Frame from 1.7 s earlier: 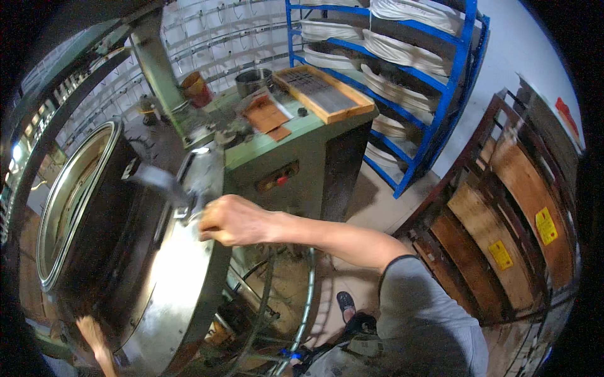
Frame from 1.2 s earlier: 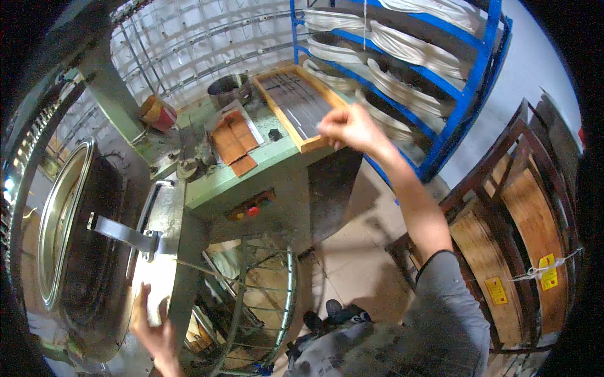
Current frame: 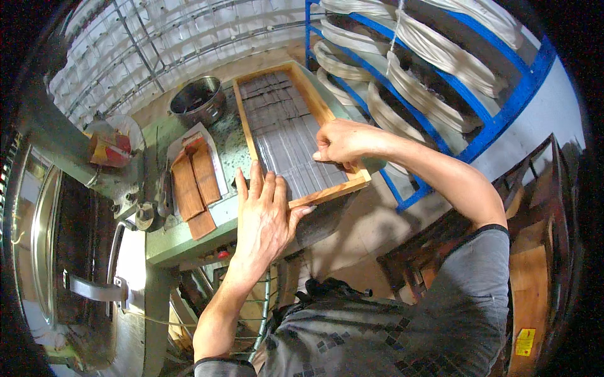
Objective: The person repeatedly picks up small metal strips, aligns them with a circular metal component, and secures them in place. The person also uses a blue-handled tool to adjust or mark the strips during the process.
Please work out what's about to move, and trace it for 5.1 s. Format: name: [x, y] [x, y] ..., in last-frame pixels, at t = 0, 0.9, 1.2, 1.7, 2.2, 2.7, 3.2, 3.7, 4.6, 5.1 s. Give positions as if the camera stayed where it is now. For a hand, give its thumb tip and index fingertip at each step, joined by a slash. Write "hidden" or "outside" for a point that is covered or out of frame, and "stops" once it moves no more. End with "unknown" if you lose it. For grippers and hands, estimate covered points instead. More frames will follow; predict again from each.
bundle of thin metal strips: [302, 166] [300, 167] [301, 167] [303, 166] [297, 161] [246, 275] [226, 355] outside outside outside
left hand: [308, 207]/[278, 176] [308, 205]/[277, 178] [308, 205]/[277, 178] [308, 204]/[279, 178] [302, 214]/[277, 188] [258, 272]/[237, 261] [234, 354]/[219, 349] outside outside outside
right hand: [317, 155]/[330, 153] [330, 170]/[329, 154] [329, 171]/[330, 157] [328, 168]/[326, 157] [326, 153]/[333, 154] [276, 280]/[275, 281] [252, 357]/[254, 354] outside outside outside

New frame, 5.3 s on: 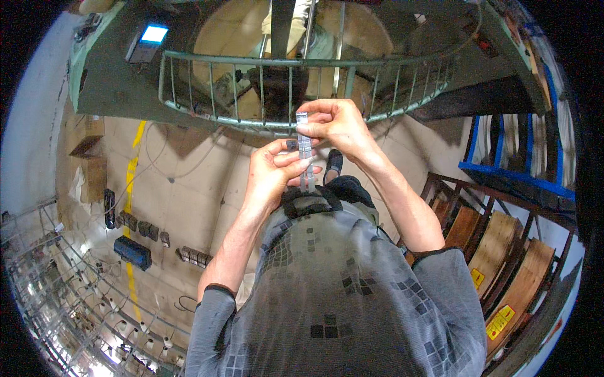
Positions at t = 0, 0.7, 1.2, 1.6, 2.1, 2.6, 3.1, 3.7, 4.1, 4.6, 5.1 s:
bundle of thin metal strips: [305, 151] [320, 136] [278, 117] [243, 104] [239, 97] [245, 87] [340, 113] [385, 101] [362, 79] [329, 59] [334, 42]
blue-handled air blow gun: hidden hidden [348, 120] [365, 130] [313, 147] [319, 140] [362, 120] stops
left hand: [306, 159]/[303, 145] [327, 144]/[319, 120] [284, 121]/[274, 111] [252, 105]/[240, 99] [249, 102]/[236, 92] [254, 88]/[236, 80] [352, 123]/[337, 105] [391, 113]/[382, 97] [366, 88]/[363, 77] [326, 63]/[321, 56] [339, 49]/[331, 42]
right hand: [301, 127]/[300, 114] [317, 112]/[314, 99] [343, 125]/[355, 120] [348, 127]/[348, 127] [306, 148]/[316, 152] [315, 145]/[326, 146] [368, 121]/[378, 114] [381, 79]/[380, 84] [360, 57]/[358, 63] [334, 36]/[336, 44] [332, 25]/[334, 31]

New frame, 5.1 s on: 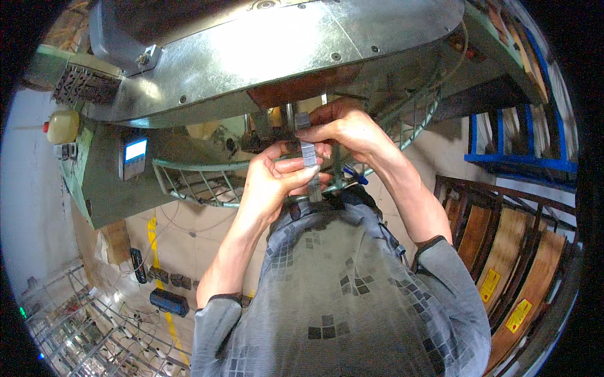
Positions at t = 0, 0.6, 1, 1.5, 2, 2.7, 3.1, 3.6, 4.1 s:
bundle of thin metal strips: [309, 156] [319, 155] [321, 159] [318, 156] [315, 149] [310, 154] [315, 156] [313, 157] [294, 145]
left hand: [315, 167]/[307, 147] [320, 173]/[297, 136] [320, 176]/[303, 138] [317, 173]/[292, 141] [316, 168]/[309, 149] [313, 178]/[308, 159] [310, 176]/[304, 158] [319, 181]/[311, 160] [298, 162]/[291, 151]
right hand: [303, 136]/[306, 140] [309, 129]/[313, 135] [312, 132]/[315, 137] [310, 135]/[313, 139] [308, 125]/[310, 128] [304, 132]/[304, 133] [320, 125]/[317, 128] [307, 132]/[308, 136] [285, 125]/[278, 120]

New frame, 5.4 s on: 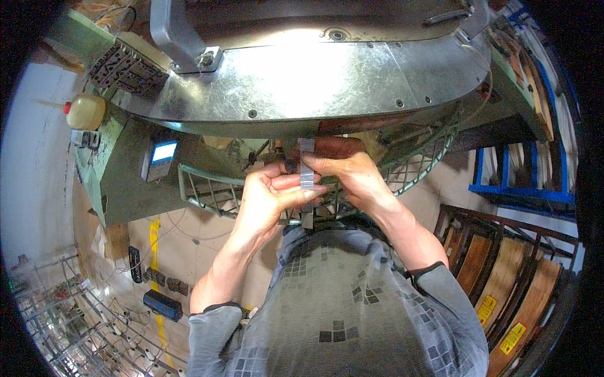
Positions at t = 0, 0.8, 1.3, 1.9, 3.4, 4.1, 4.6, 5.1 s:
bundle of thin metal strips: [307, 181] [303, 177] [333, 210] [367, 216] [373, 212] [327, 198] [303, 177] [325, 195]
left hand: [313, 191]/[305, 171] [308, 178]/[305, 161] [335, 221]/[336, 202] [359, 229]/[361, 209] [366, 226]/[366, 201] [333, 213]/[325, 191] [308, 180]/[306, 162] [329, 209]/[329, 187]
right hand: [306, 160]/[299, 148] [297, 152]/[289, 145] [330, 181]/[327, 184] [363, 191]/[362, 199] [387, 203]/[383, 197] [323, 177]/[317, 179] [298, 149]/[289, 150] [327, 158]/[318, 164]

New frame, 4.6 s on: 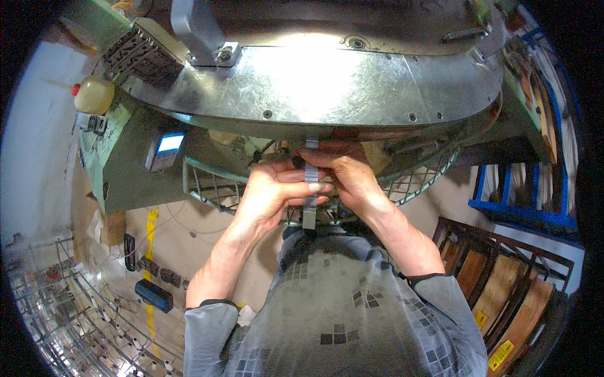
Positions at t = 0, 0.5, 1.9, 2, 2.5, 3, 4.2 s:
bundle of thin metal strips: [311, 181] [332, 201] [405, 233] [404, 235] [391, 229] [381, 210] outside
left hand: [316, 184]/[314, 166] [334, 215]/[336, 193] [404, 244]/[404, 223] [402, 243]/[403, 221] [388, 237]/[392, 220] [380, 225]/[376, 200] outside
right hand: [308, 152]/[299, 152] [337, 165]/[327, 170] [408, 228]/[400, 216] [407, 228]/[397, 215] [448, 206]/[397, 210] [423, 204]/[394, 198] [385, 13]/[381, 3]

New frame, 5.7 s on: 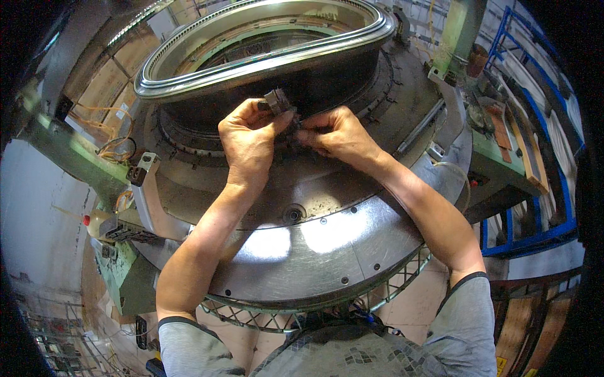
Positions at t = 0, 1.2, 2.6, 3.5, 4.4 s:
bundle of thin metal strips: [284, 111] [304, 97] stops
left hand: [289, 116]/[281, 105] [283, 121]/[288, 111] [278, 126]/[289, 119] stops
right hand: [296, 137]/[298, 139] [309, 117]/[307, 119] stops

